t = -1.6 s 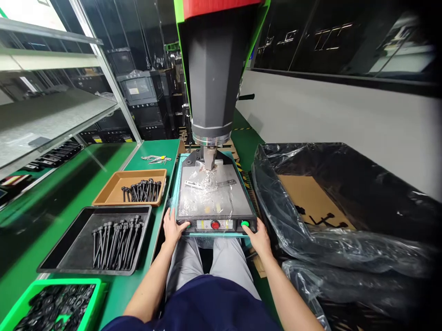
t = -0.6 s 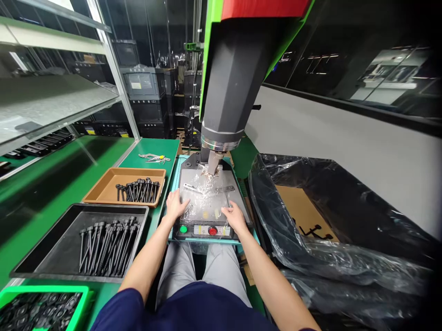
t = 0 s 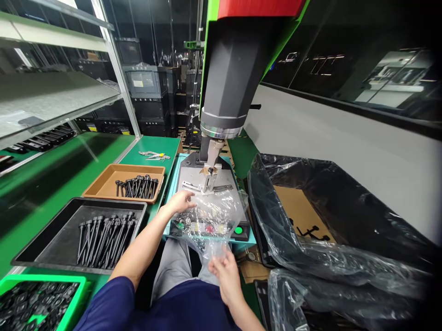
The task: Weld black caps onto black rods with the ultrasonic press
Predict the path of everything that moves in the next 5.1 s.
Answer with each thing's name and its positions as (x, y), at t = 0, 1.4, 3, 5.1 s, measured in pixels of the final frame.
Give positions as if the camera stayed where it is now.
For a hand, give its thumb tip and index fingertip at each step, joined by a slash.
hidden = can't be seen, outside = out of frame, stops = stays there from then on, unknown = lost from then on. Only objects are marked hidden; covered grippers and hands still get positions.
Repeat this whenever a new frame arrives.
black rod with cap: (207, 179) (212, 189) (123, 191) hidden
left hand: (195, 204)/(194, 196) (212, 175)/(209, 177) (127, 191)/(122, 190) unknown
right hand: (215, 253)/(222, 246) (247, 249)/(254, 244) (226, 243)/(225, 243) unknown

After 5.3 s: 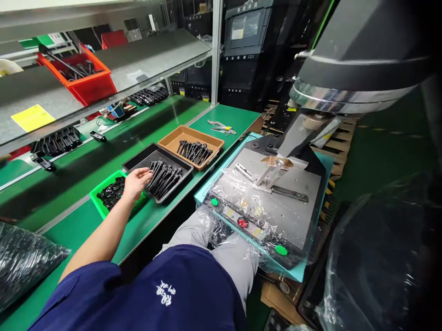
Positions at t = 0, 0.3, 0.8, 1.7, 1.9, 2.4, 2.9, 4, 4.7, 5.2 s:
clear plastic film sheet: (238, 221) (238, 221) (238, 221) (238, 221) (238, 221) (238, 221) (238, 221) (238, 221) (257, 222) (292, 214)
black plastic rod: hidden hidden (279, 275) (235, 225) (237, 227) (257, 220) (259, 197) (279, 167) stops
small black cap: (151, 172) (186, 176) (228, 192) (239, 216) (241, 221) (256, 210) (257, 178) (283, 156) stops
left hand: (154, 172)/(149, 170) (185, 181)/(185, 175) (226, 192)/(228, 187) (233, 216)/(233, 214) (236, 219)/(235, 219) (257, 217)/(256, 211) (258, 180)/(255, 174) (281, 159)/(280, 158) (250, 199)/(250, 199) (288, 201)/(301, 188)

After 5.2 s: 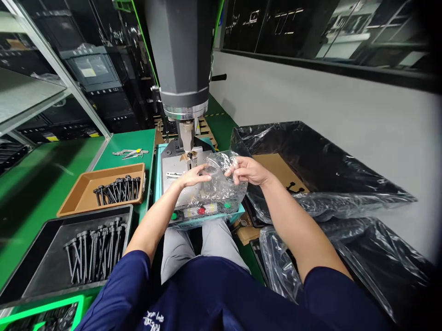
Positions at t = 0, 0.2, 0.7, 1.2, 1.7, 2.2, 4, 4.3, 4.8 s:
clear plastic film sheet: (218, 184) (215, 181) (195, 185) (188, 174) (191, 171) (191, 173) (190, 176) stops
left hand: (211, 178)/(210, 166) (203, 177)/(199, 180) (182, 154)/(180, 165) (174, 145)/(171, 152) (174, 152)/(170, 153) (163, 144)/(158, 147) (174, 221)/(164, 214) (173, 218)/(163, 213) (166, 203)/(158, 200)
right hand: (232, 173)/(235, 170) (231, 163)/(233, 159) (206, 146)/(209, 152) (194, 139)/(199, 142) (201, 132)/(205, 132) (228, 170)/(228, 169) (227, 207)/(232, 198) (229, 193)/(233, 190) (206, 180)/(209, 181)

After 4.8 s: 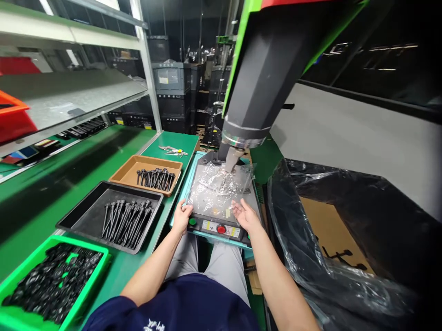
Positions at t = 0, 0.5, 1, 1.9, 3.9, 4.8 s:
clear plastic film sheet: (220, 188) (218, 214) (212, 238) (210, 226) (216, 226) (216, 226)
left hand: (192, 205)/(185, 199) (189, 216)/(187, 208) (193, 217)/(192, 210) (202, 215)/(204, 211) unknown
right hand: (238, 199)/(240, 202) (245, 233)/(248, 230) (233, 248)/(232, 246) (231, 172)/(232, 172) (312, 208)/(316, 218) unknown

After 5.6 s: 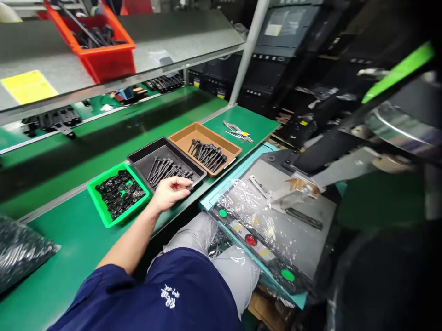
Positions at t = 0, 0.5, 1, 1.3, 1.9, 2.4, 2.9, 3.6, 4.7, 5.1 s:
clear plastic film sheet: (245, 234) (245, 234) (245, 234) (245, 234) (245, 234) (245, 234) (245, 234) (245, 234) (282, 240) (285, 234)
black plastic rod: hidden (264, 238) (254, 233) (257, 235) (263, 240) (295, 233) (307, 195) (312, 192) (305, 190) (305, 190)
small black cap: (191, 185) (242, 214) (246, 217) (251, 219) (259, 224) (292, 215) (311, 183) stops
left hand: (192, 192)/(190, 186) (239, 221)/(242, 210) (244, 222)/(245, 214) (248, 221)/(248, 215) (256, 226)/(256, 221) (301, 218)/(291, 212) (313, 185)/(312, 181) (316, 183)/(314, 182) (283, 224)/(287, 205) (306, 203)/(292, 205)

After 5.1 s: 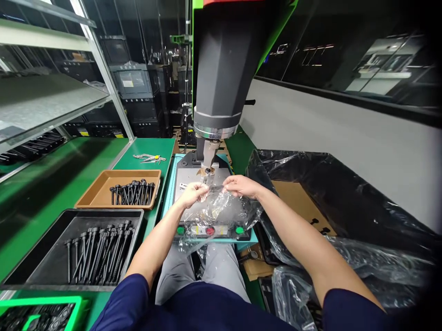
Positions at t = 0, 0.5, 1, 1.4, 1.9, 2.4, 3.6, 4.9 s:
clear plastic film sheet: (218, 213) (205, 204) (209, 207) (208, 203) (206, 204) stops
left hand: (210, 187)/(208, 193) (200, 164)/(197, 171) (199, 161)/(194, 166) (192, 156)/(191, 163) (173, 239)/(172, 243) (181, 232)/(176, 235) (182, 230)/(177, 236) unknown
right hand: (222, 188)/(225, 187) (212, 167)/(218, 168) (212, 161)/(214, 164) (212, 159)/(215, 163) (256, 207)/(257, 203) (238, 232)/(247, 225) (242, 230)/(248, 224) (233, 211)/(239, 211)

